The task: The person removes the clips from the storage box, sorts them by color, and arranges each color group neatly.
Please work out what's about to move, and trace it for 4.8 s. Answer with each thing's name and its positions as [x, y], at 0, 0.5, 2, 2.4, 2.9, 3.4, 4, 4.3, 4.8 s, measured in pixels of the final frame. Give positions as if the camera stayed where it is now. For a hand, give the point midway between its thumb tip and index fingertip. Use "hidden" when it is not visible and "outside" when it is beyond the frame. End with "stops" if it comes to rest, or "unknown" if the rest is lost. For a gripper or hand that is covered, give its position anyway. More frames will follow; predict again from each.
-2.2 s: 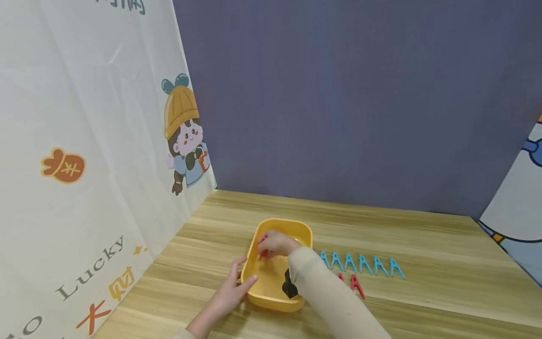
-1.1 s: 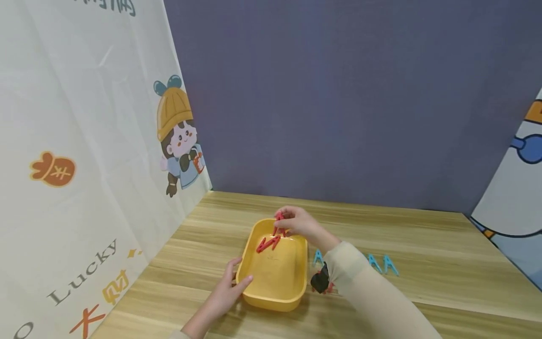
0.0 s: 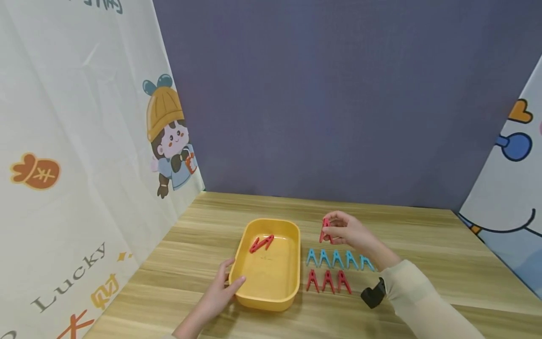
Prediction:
red plastic clip: [325, 230] [350, 248] [357, 280] [357, 281] stops
right hand: [326, 227] [351, 243] [356, 279] [357, 279] [354, 259] [332, 238] [301, 223] [284, 223] [265, 230]

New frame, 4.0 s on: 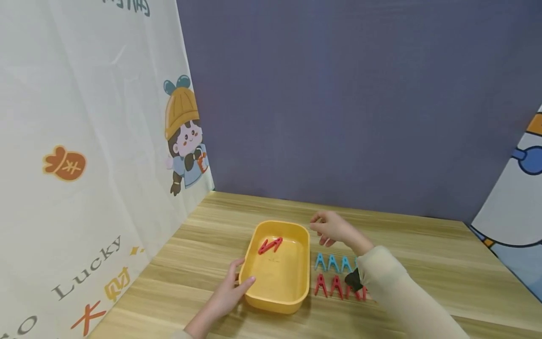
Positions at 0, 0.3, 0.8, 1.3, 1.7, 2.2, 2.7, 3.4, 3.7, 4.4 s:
red plastic clip: [275, 244] [275, 244] [275, 244] [275, 244] [266, 245] [260, 249] [258, 240] [265, 230] [272, 227] [303, 220]
right hand: [312, 226] [295, 225] [275, 232] [277, 236] [266, 239] [256, 246] [257, 240] [264, 229] [271, 226] [303, 218]

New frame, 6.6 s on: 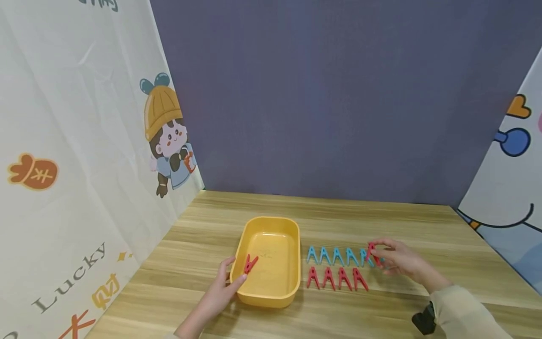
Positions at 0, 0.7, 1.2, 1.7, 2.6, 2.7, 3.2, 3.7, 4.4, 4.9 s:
red plastic clip: [373, 253] [375, 272] [374, 277] stops
right hand: [375, 249] [375, 269] [374, 276] [374, 264] [341, 214] [335, 212] [305, 213] [276, 230] [249, 254] [249, 271]

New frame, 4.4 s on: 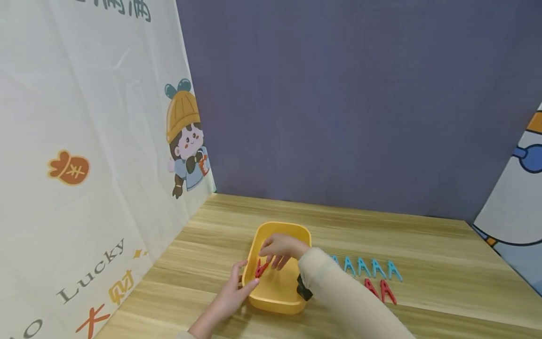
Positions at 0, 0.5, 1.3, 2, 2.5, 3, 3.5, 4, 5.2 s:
red plastic clip: [261, 268] [261, 271] [256, 267] [264, 244] [281, 234] [299, 232] [315, 227] [338, 227] [356, 235]
right hand: [261, 257] [260, 274] [253, 269] [260, 244] [277, 233] [297, 236] [315, 230] [344, 230] [363, 237]

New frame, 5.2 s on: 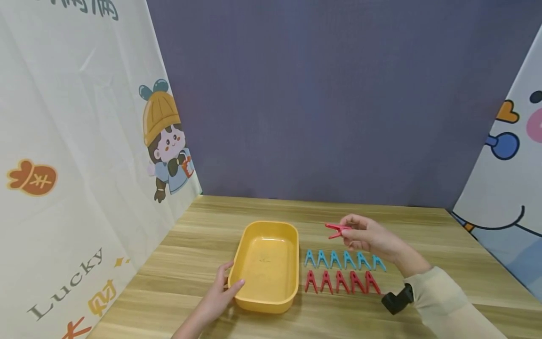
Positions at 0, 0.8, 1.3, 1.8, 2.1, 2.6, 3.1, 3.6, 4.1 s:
red plastic clip: [338, 230] [353, 235] [359, 237] [364, 241] [371, 247] [379, 253] [384, 262] [387, 271] [387, 278]
right hand: [345, 232] [357, 235] [361, 234] [367, 237] [374, 241] [382, 246] [385, 258] [388, 268] [388, 278]

